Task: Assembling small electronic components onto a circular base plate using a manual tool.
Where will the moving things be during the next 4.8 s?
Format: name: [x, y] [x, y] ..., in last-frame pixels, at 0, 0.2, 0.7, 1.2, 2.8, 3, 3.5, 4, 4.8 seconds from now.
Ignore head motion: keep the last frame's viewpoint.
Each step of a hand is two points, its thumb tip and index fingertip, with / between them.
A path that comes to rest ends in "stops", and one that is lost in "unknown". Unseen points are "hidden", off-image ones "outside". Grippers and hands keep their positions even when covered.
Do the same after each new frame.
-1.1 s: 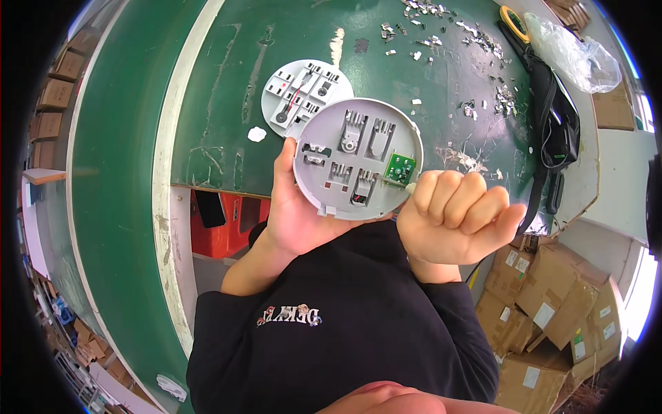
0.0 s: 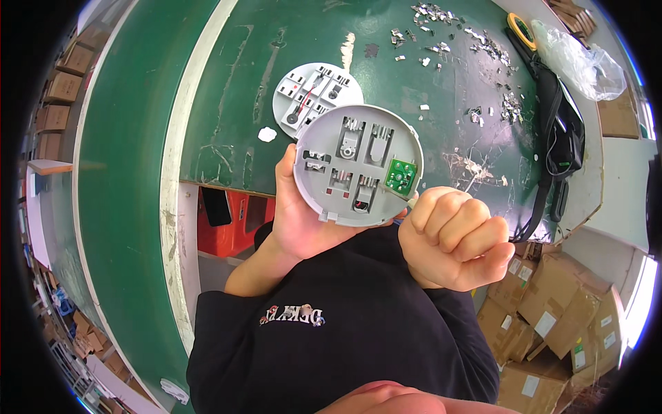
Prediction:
round grey plastic base plate: [358, 166] [350, 167] [131, 132] [165, 111] [117, 160] stops
round grey plastic base plate: [316, 97] [316, 97] [316, 97] [316, 97] [316, 97] [381, 151] [379, 153] [372, 143] [353, 132]
small screwdriver: [412, 203] [420, 203] [427, 184] [428, 181] [451, 118] [461, 131] [450, 131] [443, 124] [416, 147]
small metal contact clip: hidden hidden hidden hidden [429, 112] [422, 126] [398, 142] [393, 135] [374, 131]
left hand: [278, 143]/[360, 124] [264, 158]/[340, 126] [140, 125]/[131, 128] [117, 140]/[180, 85] [360, 188]/[389, 125] [375, 175]/[388, 135] [382, 153]/[389, 143] [382, 148]/[388, 138] [359, 141]/[366, 131]
right hand: [516, 249]/[460, 260] [527, 253]/[472, 263] [514, 189]/[482, 223] [505, 174]/[482, 209] [437, 121]/[429, 112] [427, 138]/[419, 128] [406, 147]/[406, 143] [401, 136]/[402, 136] [391, 141]/[388, 137]

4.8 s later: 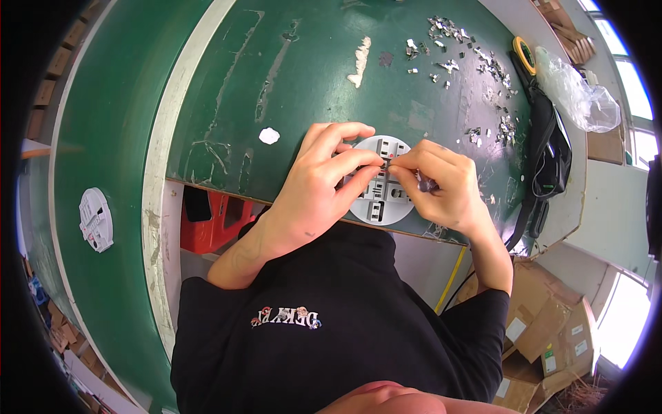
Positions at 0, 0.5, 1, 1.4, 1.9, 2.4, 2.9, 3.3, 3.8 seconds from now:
round grey plastic base plate: [381, 182] [373, 178] [368, 176] [366, 175] [380, 169] [378, 171] [381, 168] [405, 79] [364, 23]
small screwdriver: [427, 185] [406, 194] [409, 190] [405, 193] [405, 152] [383, 147] [417, 142] [473, 131] [447, 143]
left hand: [370, 173]/[380, 165] [366, 169]/[378, 159] [365, 169]/[375, 160] [365, 176]/[375, 161] [380, 219]/[377, 133] [378, 218]/[375, 134] [377, 213]/[381, 127] [381, 110]/[363, 66] outside/[391, 21]
right hand: [402, 175]/[401, 172] [396, 173]/[388, 171] [393, 174]/[388, 169] [392, 176]/[387, 175] [451, 112]/[451, 146] [442, 121]/[448, 166] [500, 125]/[478, 166] [525, 102]/[517, 131] [488, 102]/[485, 131]

